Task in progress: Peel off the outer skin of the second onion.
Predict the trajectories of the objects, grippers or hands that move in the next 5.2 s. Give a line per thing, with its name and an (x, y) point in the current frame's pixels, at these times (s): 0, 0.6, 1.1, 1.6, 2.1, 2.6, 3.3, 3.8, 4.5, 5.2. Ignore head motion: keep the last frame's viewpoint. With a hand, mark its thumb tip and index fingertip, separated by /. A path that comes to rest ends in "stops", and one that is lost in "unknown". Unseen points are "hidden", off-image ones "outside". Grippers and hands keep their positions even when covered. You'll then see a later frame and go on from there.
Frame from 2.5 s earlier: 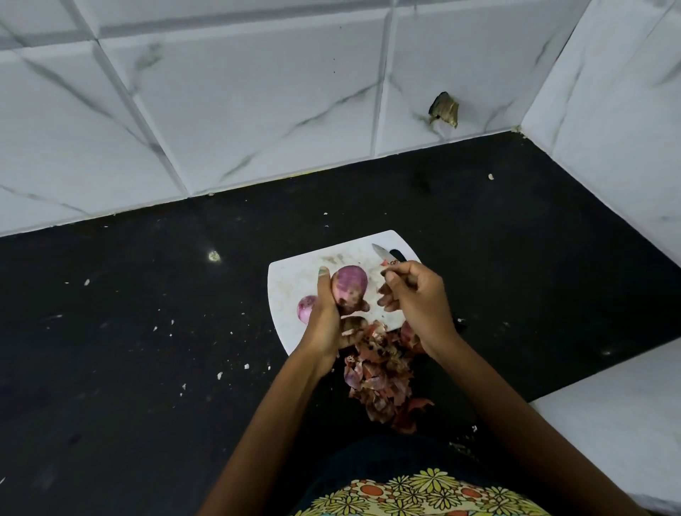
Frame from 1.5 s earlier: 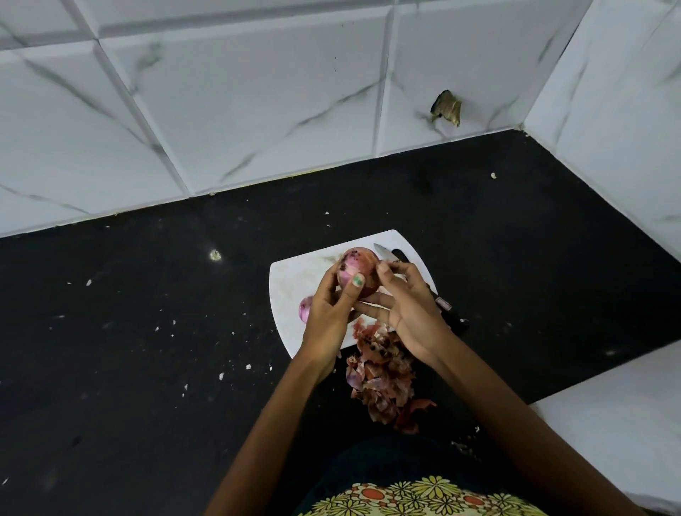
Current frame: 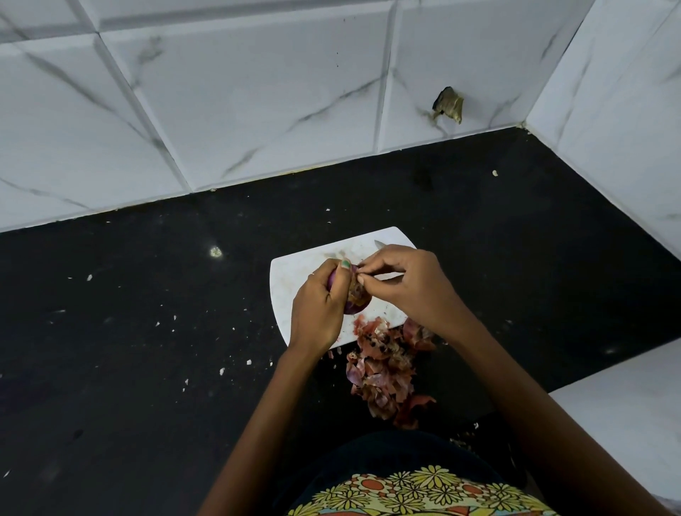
large red onion: (350, 289) (350, 286) (344, 279) (347, 277) (354, 281) (350, 276) (344, 280) (344, 276) (342, 278) (341, 284)
left hand: (345, 261)/(356, 283) (340, 259)/(358, 267) (317, 257)/(344, 262) (342, 261)/(351, 260) (351, 275)/(360, 261) (346, 269)/(353, 257) (336, 282)/(349, 259) (326, 268)/(344, 261) (330, 253)/(350, 261) (324, 253)/(349, 273)
right hand: (363, 277)/(356, 268) (363, 264)/(359, 265) (393, 249)/(379, 250) (389, 272)/(372, 274) (360, 273)/(364, 256) (366, 253)/(370, 258) (392, 248)/(389, 249) (388, 269)/(388, 265) (355, 276)/(350, 263) (350, 283)/(350, 270)

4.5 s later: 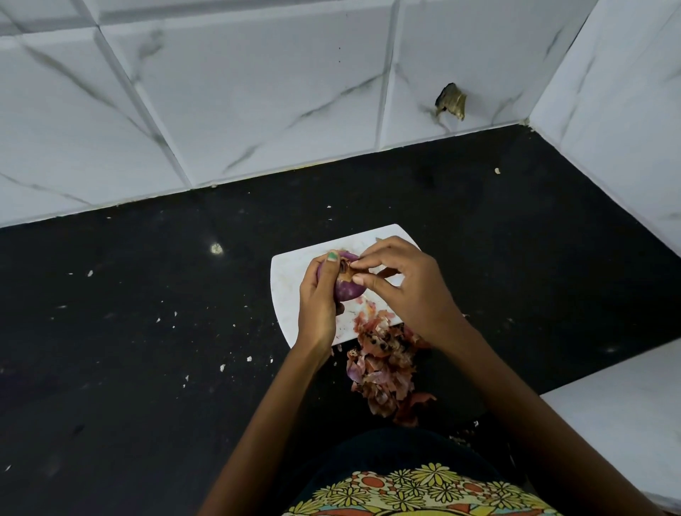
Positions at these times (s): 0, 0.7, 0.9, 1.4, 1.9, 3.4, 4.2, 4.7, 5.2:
large red onion: (343, 276) (342, 282) (342, 285) (343, 285) (344, 284) (342, 286) (340, 284) (335, 280) (329, 280)
left hand: (331, 250)/(351, 259) (325, 250)/(350, 270) (326, 253)/(349, 272) (332, 252)/(351, 271) (326, 250)/(358, 270) (327, 251)/(355, 269) (327, 249)/(355, 273) (322, 258)/(362, 268) (322, 258)/(351, 276)
right hand: (356, 274)/(351, 261) (351, 280)/(351, 268) (352, 282)/(352, 272) (355, 278)/(353, 268) (359, 276)/(361, 265) (353, 273)/(352, 272) (356, 264)/(356, 263) (380, 281)/(377, 282) (348, 274)/(341, 250)

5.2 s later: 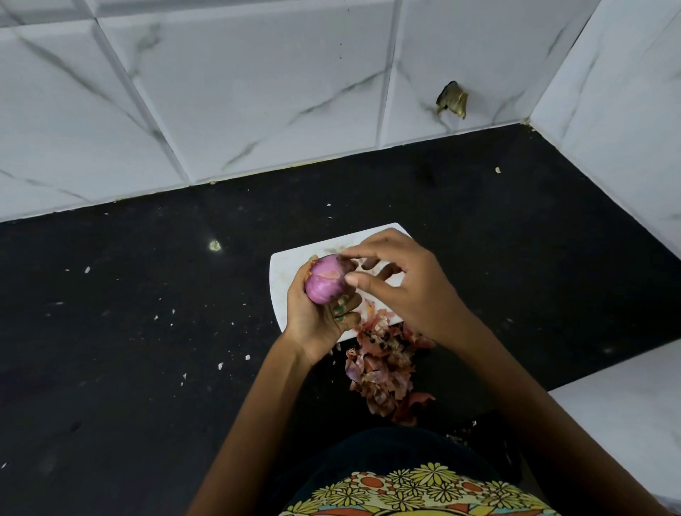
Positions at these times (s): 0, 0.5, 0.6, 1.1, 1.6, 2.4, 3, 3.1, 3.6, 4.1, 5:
left hand: (322, 257)/(351, 275) (311, 255)/(343, 269) (310, 254)/(345, 267) (308, 254)/(337, 266) (307, 254)/(336, 261) (306, 254)/(338, 262) (308, 257)/(343, 259) (310, 258)/(345, 255) (308, 257)/(349, 255) (311, 257)/(346, 260) (303, 258)/(333, 250)
right hand: (348, 273)/(341, 249) (342, 276)/(344, 273) (342, 278)/(345, 269) (344, 279)/(346, 272) (347, 278)/(345, 271) (347, 270)/(345, 251) (354, 263)/(350, 255) (358, 258)/(350, 255) (345, 266)/(350, 253) (342, 276)/(345, 251) (357, 264)/(357, 263)

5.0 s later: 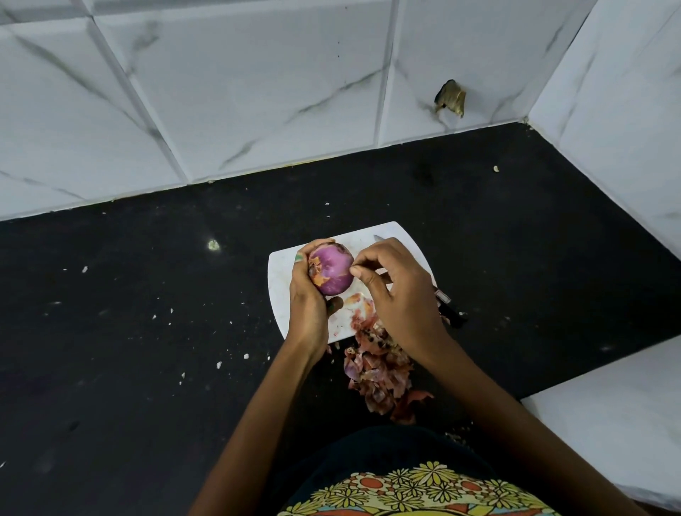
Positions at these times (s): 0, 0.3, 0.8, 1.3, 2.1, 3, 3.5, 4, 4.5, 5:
large red onion: (331, 269) (333, 270) (334, 274) (334, 272) (331, 273) (330, 272) (332, 273) (341, 275) (359, 257) (349, 264)
left hand: (302, 256)/(332, 249) (300, 257)/(331, 249) (306, 258)/(332, 257) (306, 253)/(335, 261) (321, 255)/(326, 259) (316, 257)/(326, 260) (323, 260)/(325, 260) (311, 249)/(346, 265) (360, 263)/(358, 243) (340, 253)/(349, 235)
right hand: (355, 262)/(355, 262) (359, 266)/(358, 264) (346, 267)/(345, 268) (377, 274)/(371, 267) (350, 281)/(347, 274) (343, 282)/(343, 277) (341, 285)/(349, 277) (348, 278)/(345, 246) (357, 268)/(372, 256) (371, 255)/(372, 241)

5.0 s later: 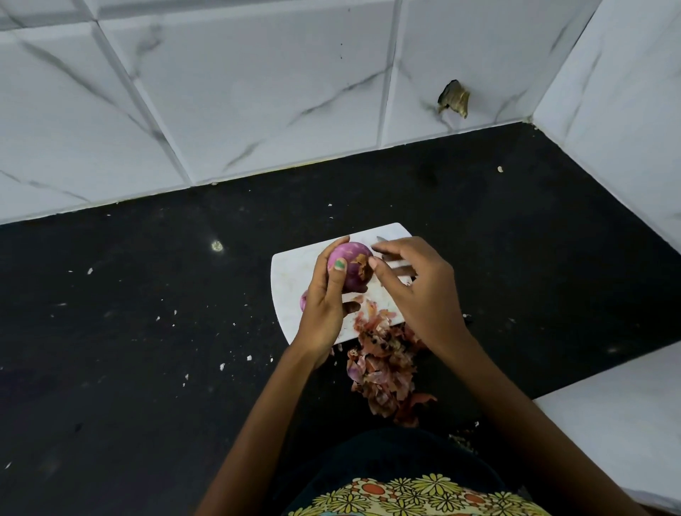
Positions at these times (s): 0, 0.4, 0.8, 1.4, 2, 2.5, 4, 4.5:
large red onion: (351, 266) (350, 272) (351, 278) (349, 271) (354, 273) (350, 272) (344, 284) (343, 287)
left hand: (343, 255)/(352, 237) (341, 258)/(356, 246) (350, 266)/(361, 254) (339, 260)/(351, 245) (344, 262)/(358, 248) (344, 263)/(356, 246) (351, 257)/(354, 258) (347, 255)/(358, 261)
right hand: (374, 257)/(375, 243) (365, 268)/(363, 258) (370, 270)/(369, 272) (367, 265)/(365, 262) (375, 260)/(373, 259) (360, 265)/(364, 253) (355, 272)/(357, 259) (361, 267)/(356, 264)

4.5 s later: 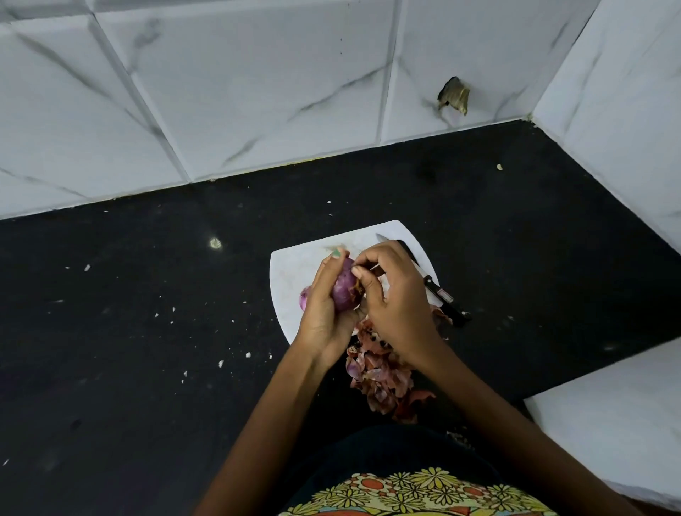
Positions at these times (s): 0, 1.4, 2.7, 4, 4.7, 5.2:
left hand: (347, 252)/(357, 258) (318, 255)/(329, 254) (329, 264)/(339, 248) (320, 262)/(334, 251) (338, 251)/(355, 241) (351, 265)/(368, 262)
right hand: (360, 264)/(356, 261) (374, 253)/(368, 249) (350, 282)/(351, 278) (346, 279)/(344, 273) (363, 268)/(359, 253) (362, 263)/(357, 259)

